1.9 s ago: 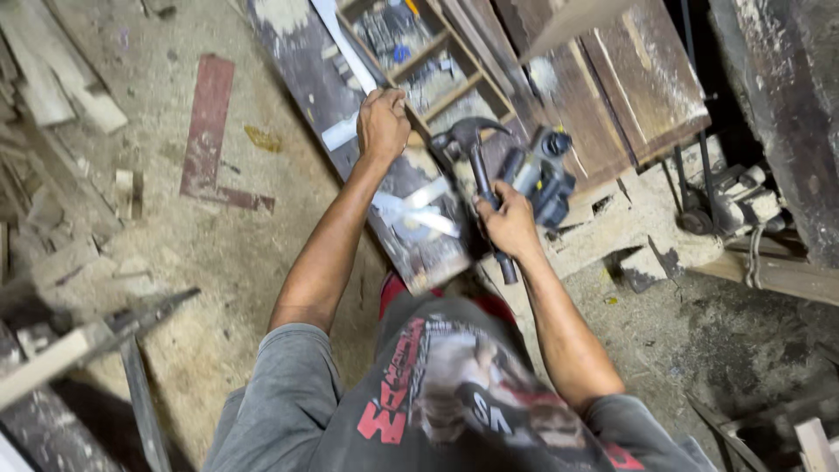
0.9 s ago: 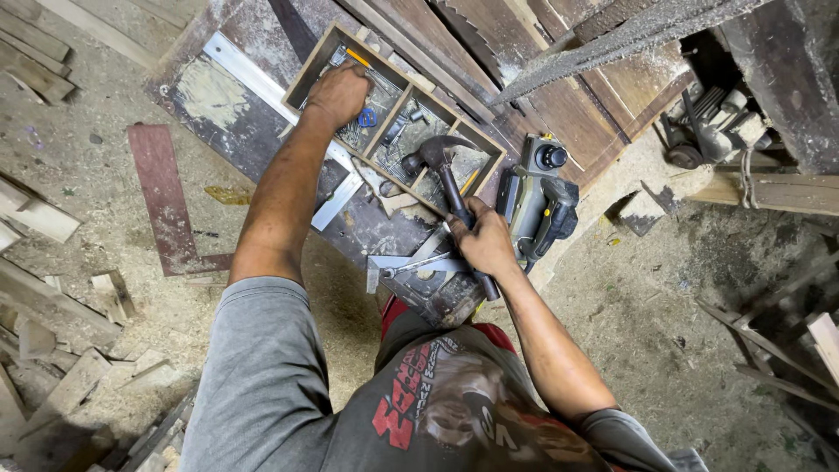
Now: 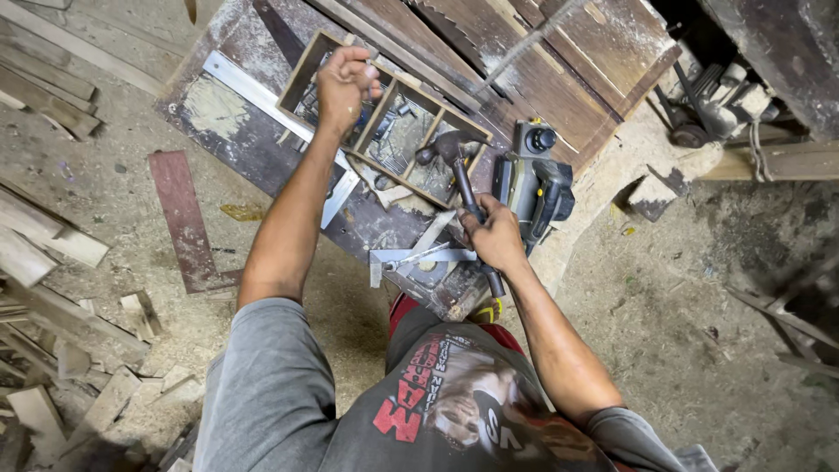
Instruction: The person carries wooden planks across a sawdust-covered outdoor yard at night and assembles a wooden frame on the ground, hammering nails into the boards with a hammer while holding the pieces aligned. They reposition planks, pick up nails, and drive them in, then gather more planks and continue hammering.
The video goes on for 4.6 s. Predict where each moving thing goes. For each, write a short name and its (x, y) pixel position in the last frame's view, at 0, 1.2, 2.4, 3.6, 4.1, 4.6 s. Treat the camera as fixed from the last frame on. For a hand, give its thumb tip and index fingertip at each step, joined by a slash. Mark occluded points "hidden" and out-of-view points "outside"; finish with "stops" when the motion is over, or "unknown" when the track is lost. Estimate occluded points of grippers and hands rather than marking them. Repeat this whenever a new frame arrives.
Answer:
black claw hammer: (467, 191) outside outside outside outside outside
small metal nails: (368, 66) outside outside outside outside outside
left hand: (372, 71)/(368, 56) outside outside outside outside outside
right hand: (460, 212)/(463, 213) outside outside outside outside outside

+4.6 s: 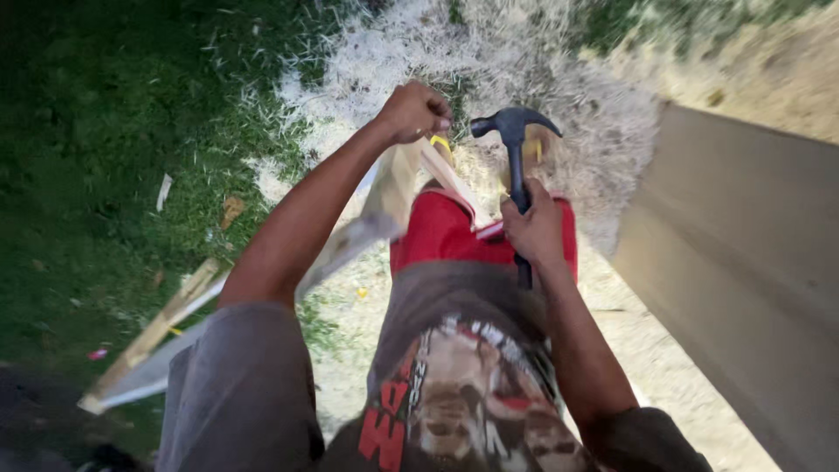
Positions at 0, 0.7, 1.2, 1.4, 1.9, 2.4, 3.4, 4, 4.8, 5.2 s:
black claw hammer: (516, 173) (466, 180) (466, 173) (466, 180) (482, 169) (495, 157) (504, 155) (453, 167) (437, 182) (445, 173)
wooden frame with posts and rails: (328, 256) (328, 256) (328, 256) (328, 256) (328, 256) (328, 256) (328, 256) (353, 256) (357, 257) (360, 250)
small metal nails: (444, 126) (421, 159) (421, 157) (425, 159) (425, 158) (424, 158) (421, 161) stops
left hand: (446, 129)/(447, 118) (419, 162)/(418, 159) (421, 159)/(420, 157) (422, 161)/(421, 157) (422, 160)/(424, 157) (421, 162)/(421, 158) (417, 163)/(418, 160) (400, 127)/(402, 137) (412, 130)/(399, 117) (415, 124)/(412, 123)
right hand: (505, 200)/(518, 186) (461, 193)/(468, 194) (460, 190)/(469, 190) (459, 196)/(469, 189) (471, 183)/(482, 185) (487, 169)/(497, 163) (484, 169)/(495, 163) (454, 186)/(463, 183) (440, 205)/(449, 206) (450, 188)/(461, 189)

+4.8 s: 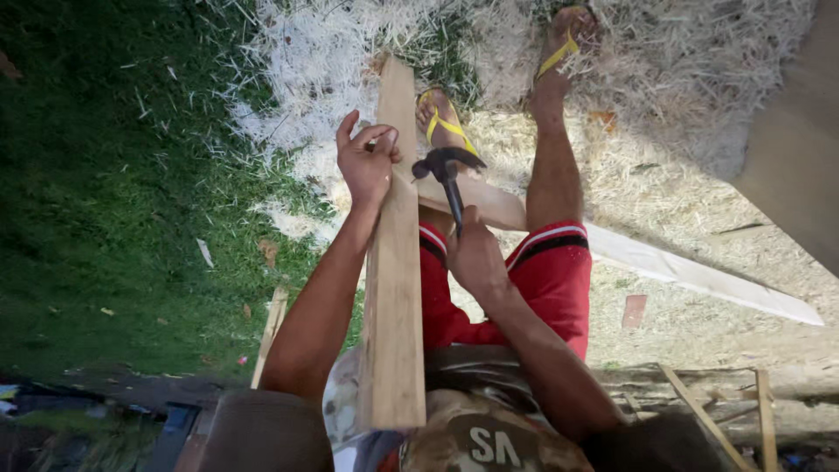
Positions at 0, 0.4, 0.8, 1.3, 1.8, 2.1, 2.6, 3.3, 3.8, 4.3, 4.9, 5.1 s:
black claw hammer: (452, 194) (458, 186) (459, 182) (453, 192) (483, 174) (505, 144) (503, 129) (547, 103) (600, 99) (592, 104) (466, 153) (593, 104)
small metal nails: (413, 182) (413, 182) (413, 182) (416, 163) (420, 142) (422, 143) (422, 142) (416, 146) (418, 152) (418, 153) hidden hidden
left hand: (393, 131)/(370, 115) (394, 124)/(390, 122) (391, 123)/(392, 111) (399, 131)/(401, 123) (425, 143)/(424, 135) (427, 145)/(426, 136) (427, 145)/(426, 136) (423, 150)/(424, 144) (425, 152)/(424, 147) (407, 141)/(408, 116) (395, 135)/(403, 103) (395, 133)/(399, 100)
right hand: (467, 228)/(479, 220) (472, 209)/(488, 199) (479, 208)/(496, 195) (467, 214)/(479, 200) (477, 202)/(491, 186) (498, 173)/(516, 159) (483, 171)/(497, 140) (524, 139)/(548, 109) (547, 114)/(570, 103) (533, 142)/(559, 124) (464, 178)/(477, 154) (527, 139)/(548, 129)

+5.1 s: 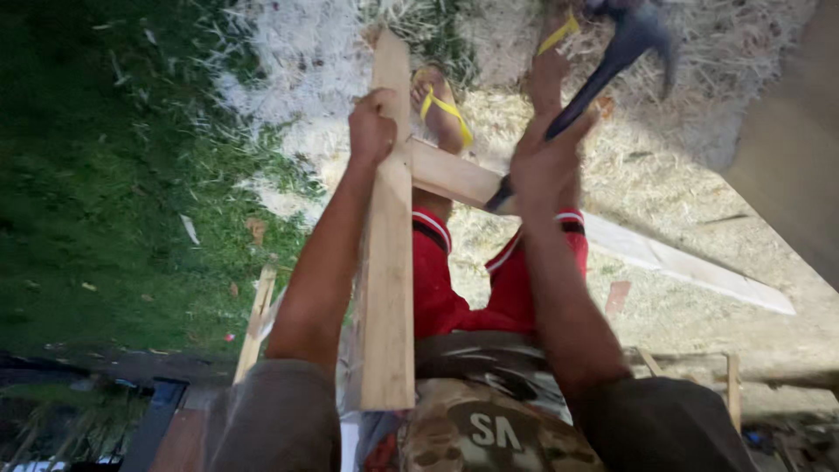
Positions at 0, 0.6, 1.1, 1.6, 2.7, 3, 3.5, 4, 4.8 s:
black claw hammer: (590, 89) (447, 149) (475, 130) (469, 173) (310, 347) (301, 396) (231, 397) (253, 373) (271, 356)
wooden frame with posts and rails: (384, 275) (387, 272) (388, 274) (372, 318) (251, 433) (246, 454) (259, 401) (253, 398) (263, 391)
left hand: (387, 111)/(392, 77) (385, 108)/(395, 70) (382, 106)/(385, 65) (379, 149)/(374, 136) (250, 374)/(248, 368) (243, 441)/(258, 434) (267, 429)/(273, 404) (225, 412)/(213, 395) (233, 413)/(215, 401)
right hand: (522, 123)/(544, 113) (449, 164)/(469, 131) (450, 151)/(469, 137) (447, 196)/(473, 176) (327, 365)/(347, 348) (310, 401)/(319, 395) (241, 405)/(249, 386) (258, 383)/(269, 363) (281, 372)/(294, 349)

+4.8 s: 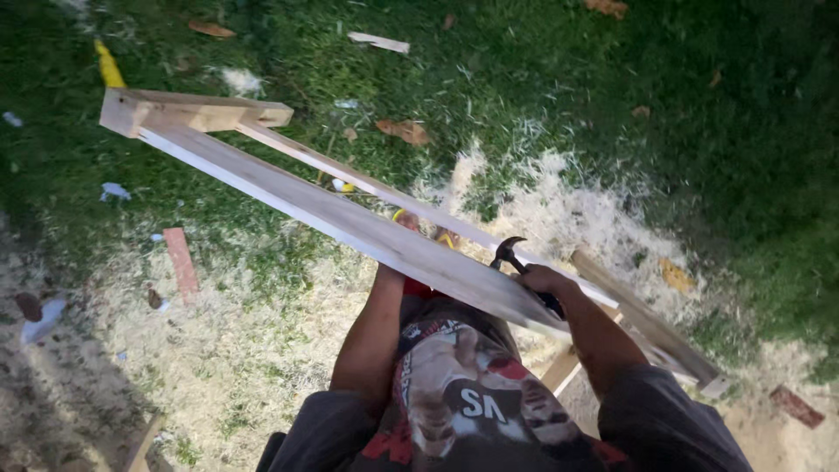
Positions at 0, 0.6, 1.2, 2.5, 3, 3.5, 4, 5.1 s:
black claw hammer: (522, 270) (386, 239) (451, 276) (473, 267) (467, 249) (396, 206) (379, 173) (306, 254)
wooden frame with posts and rails: (387, 229) (252, 229) (227, 233) (250, 228) (227, 240) (188, 259) (169, 245) outside
left hand: (366, 198)/(402, 181) (163, 193)/(200, 165) (163, 198)/(203, 182) (246, 194)/(232, 185) (174, 204)/(179, 195) (113, 245)/(118, 237) (100, 241)/(102, 231) (142, 286)/(151, 278)
right hand: (499, 278)/(514, 283) (356, 249)/(384, 252) (443, 258)/(442, 267) (507, 268)/(487, 238) (483, 233)/(463, 238) (413, 172)/(388, 183) (403, 150)/(375, 145) (267, 245)/(276, 255)

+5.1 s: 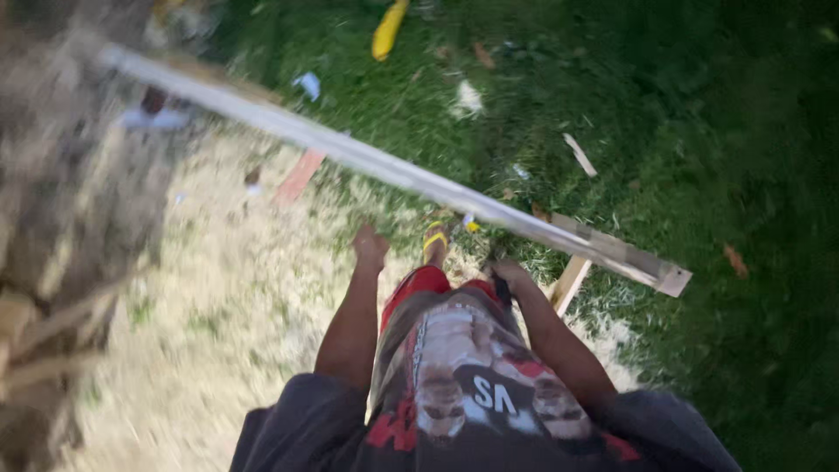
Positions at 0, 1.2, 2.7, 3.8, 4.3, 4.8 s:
black claw hammer: (499, 282) outside outside outside outside outside
left hand: (371, 205)/(380, 205) outside outside outside outside outside
right hand: (473, 251)/(476, 263) outside outside outside outside outside

